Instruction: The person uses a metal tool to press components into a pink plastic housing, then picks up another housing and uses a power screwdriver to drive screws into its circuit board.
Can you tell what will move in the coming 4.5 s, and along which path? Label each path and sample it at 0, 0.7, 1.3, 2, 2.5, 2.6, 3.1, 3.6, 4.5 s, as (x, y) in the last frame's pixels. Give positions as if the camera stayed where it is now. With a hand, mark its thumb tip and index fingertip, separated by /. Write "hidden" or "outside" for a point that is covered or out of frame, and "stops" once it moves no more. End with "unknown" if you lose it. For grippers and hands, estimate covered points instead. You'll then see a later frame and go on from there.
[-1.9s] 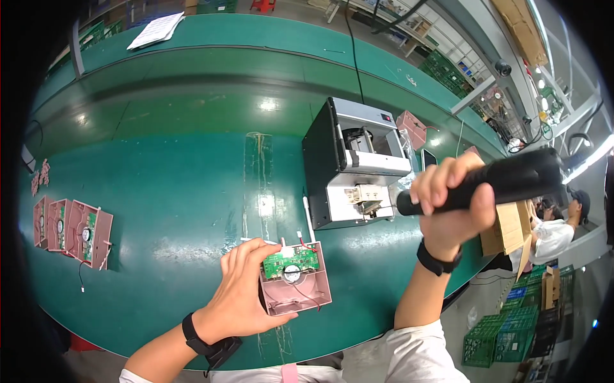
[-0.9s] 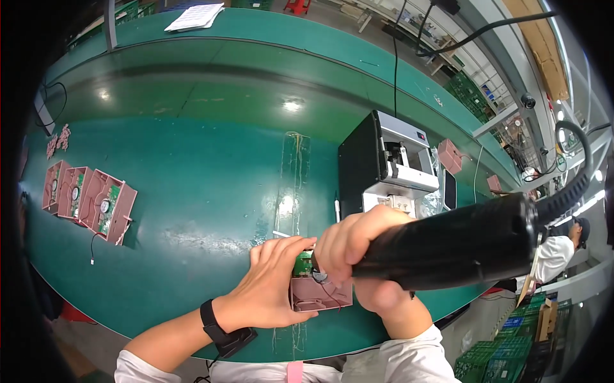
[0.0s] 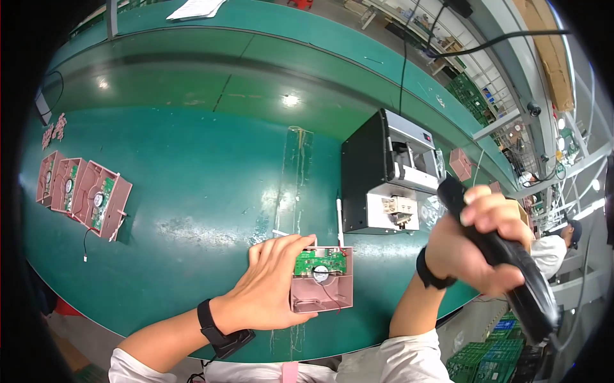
black power screwdriver: (499, 254) (499, 201) (480, 245) (386, 252) (478, 234) (492, 228) (355, 224) (369, 227) (369, 227)
pink plastic housing with circuit board: (321, 279) (318, 279) (321, 279) (318, 284) (319, 279) (319, 278) (311, 287) (279, 294) (286, 300)
slim metal tool: (340, 221) (340, 221) (340, 221) (340, 221) (340, 221) (340, 221) (340, 221) (336, 247) (369, 278)
right hand: (520, 296)/(505, 224) (513, 217)/(474, 205) (506, 292)/(460, 252) (354, 304)/(335, 250) (509, 263)/(458, 229) (522, 250)/(476, 222) (343, 252)/(364, 231) (329, 262)/(340, 258) (344, 276)/(348, 276)

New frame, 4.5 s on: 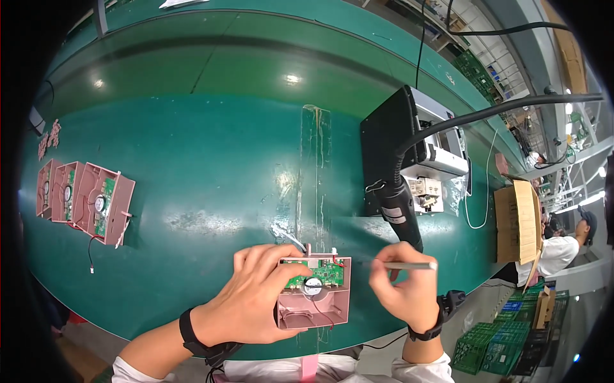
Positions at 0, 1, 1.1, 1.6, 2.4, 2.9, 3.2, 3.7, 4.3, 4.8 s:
pink plastic housing with circuit board: (314, 292) (303, 282) (303, 282) (302, 282) (301, 281) (301, 281) (304, 281) (306, 280) (304, 278) (266, 136)
slim metal tool: (401, 265) (353, 298) (354, 297) (349, 292) (348, 294) (344, 297) (358, 287) (368, 281) (356, 278) (380, 272)
left hand: (302, 324)/(307, 273) (303, 329)/(298, 291) (303, 330)/(298, 291) (307, 322)/(297, 292) (309, 323)/(295, 294) (309, 324)/(293, 296) (308, 322)/(295, 296) (308, 324)/(302, 292) (305, 326)/(299, 289) (222, 211)/(201, 157)
right hand: (373, 263)/(378, 263) (318, 289)/(317, 279) (318, 289)/(317, 279) (318, 284)/(317, 274) (315, 286)/(314, 279) (314, 279)/(316, 277) (322, 285)/(323, 279) (324, 280)/(327, 270) (319, 278)/(322, 268) (351, 255)/(355, 239)

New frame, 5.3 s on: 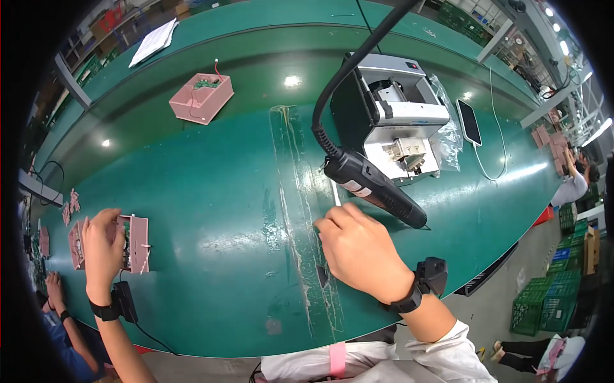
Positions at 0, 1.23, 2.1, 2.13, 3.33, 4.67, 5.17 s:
black power screwdriver: (374, 188) (507, 117) (378, 182) (378, 183) (528, 131) (348, 248) (261, 269)
pink plastic housing with circuit board: (129, 244) (299, 261) (312, 268) (312, 269) (315, 266) stops
left hand: (112, 229)/(112, 210) (265, 241)/(265, 233) (299, 242)/(298, 234) (299, 242)/(299, 234) (303, 308)/(289, 236) (308, 303)/(292, 230) (309, 303)/(292, 228)
right hand: (335, 237)/(324, 222) (498, 95)/(473, 98) (354, 238)/(354, 177) (356, 237)/(355, 177) (551, 129)/(518, 114) (395, 339)/(369, 217) (280, 346)/(283, 245)

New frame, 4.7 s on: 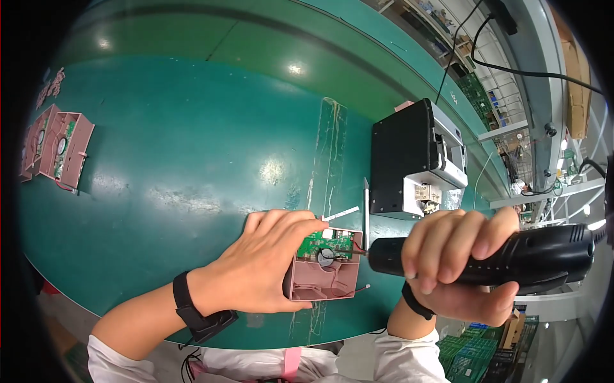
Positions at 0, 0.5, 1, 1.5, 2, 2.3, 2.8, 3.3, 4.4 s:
black power screwdriver: (485, 259) (453, 265) (449, 261) (453, 260) (529, 250) (511, 213) (503, 258) (461, 236) (407, 223)
right hand: (512, 300)/(486, 244) (455, 323)/(434, 249) (444, 322)/(422, 248) (447, 320)/(415, 246) (543, 261)/(524, 232) (524, 206)/(508, 197) (520, 290)/(493, 242) (437, 286)/(407, 214) (398, 231)/(428, 224)

